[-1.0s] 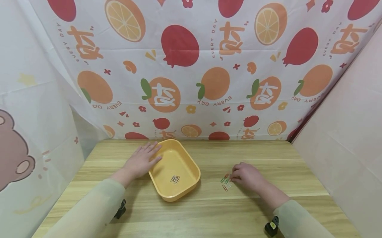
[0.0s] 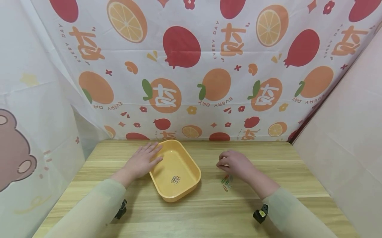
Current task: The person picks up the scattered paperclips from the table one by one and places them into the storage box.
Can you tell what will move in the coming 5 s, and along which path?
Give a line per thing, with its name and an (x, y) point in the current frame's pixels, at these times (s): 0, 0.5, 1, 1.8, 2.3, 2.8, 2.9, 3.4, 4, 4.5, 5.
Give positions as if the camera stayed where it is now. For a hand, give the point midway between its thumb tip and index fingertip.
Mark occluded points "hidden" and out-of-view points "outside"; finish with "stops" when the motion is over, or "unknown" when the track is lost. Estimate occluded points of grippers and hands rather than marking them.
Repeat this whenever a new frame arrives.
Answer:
pink paperclip: (217, 166) (202, 165) (188, 168) (175, 177) hidden hidden hidden hidden hidden hidden hidden
right hand: (208, 169) (193, 167) (178, 171) (164, 179) (165, 177) (168, 175) (170, 175) (182, 172) (205, 177) (220, 183) (220, 185)

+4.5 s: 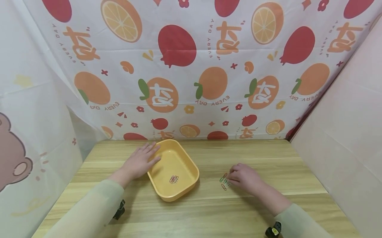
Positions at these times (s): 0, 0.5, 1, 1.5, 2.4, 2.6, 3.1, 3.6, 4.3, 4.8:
pale paperclip: hidden (227, 184) (228, 183) (228, 183) (227, 182) (226, 180) (220, 173) (207, 165) (180, 166) (174, 171)
right hand: (218, 182) (218, 184) (218, 186) (219, 187) (218, 183) (217, 182) (212, 176) (198, 168) (171, 168) (164, 173)

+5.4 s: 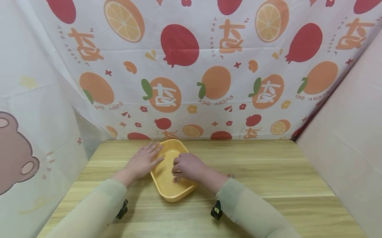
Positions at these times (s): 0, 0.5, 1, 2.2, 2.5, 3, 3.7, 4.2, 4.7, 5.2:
right hand: (163, 176) (165, 175) (169, 174) (209, 175) (219, 177) (224, 178) stops

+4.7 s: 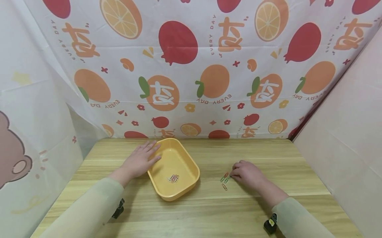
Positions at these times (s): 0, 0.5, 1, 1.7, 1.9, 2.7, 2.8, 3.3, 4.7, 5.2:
blue paperclip: (230, 176) (230, 174) (225, 169) (210, 163) (203, 163) (174, 168) (174, 168) (172, 171) stops
right hand: (221, 178) (221, 175) (216, 171) (202, 165) (195, 163) (165, 169) (164, 170) (162, 172) (173, 168) (186, 168)

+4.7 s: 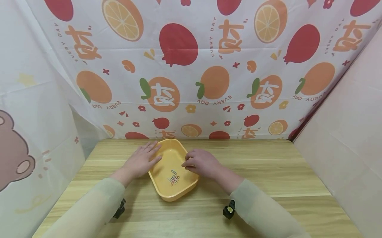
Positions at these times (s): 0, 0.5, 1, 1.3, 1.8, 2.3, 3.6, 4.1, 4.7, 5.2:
red paperclip: (225, 187) (225, 187) (225, 187) (225, 187) (225, 187) (224, 188) (225, 187) (224, 186) (222, 181) (218, 176)
right hand: (174, 169) (187, 168) (204, 175) (211, 180) (214, 186) (215, 191) (216, 190) (216, 188) (213, 184) (209, 178)

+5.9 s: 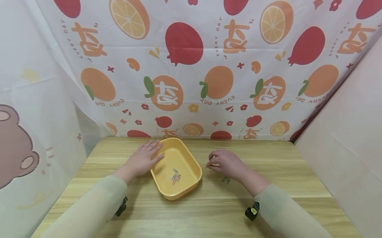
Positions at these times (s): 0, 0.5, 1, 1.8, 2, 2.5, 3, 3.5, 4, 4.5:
red paperclip: (207, 167) (186, 168) (178, 172) (175, 175) stops
right hand: (197, 169) (178, 169) (169, 174) (166, 177) (165, 177) (167, 172) (176, 166) (192, 168) (210, 177) (218, 181)

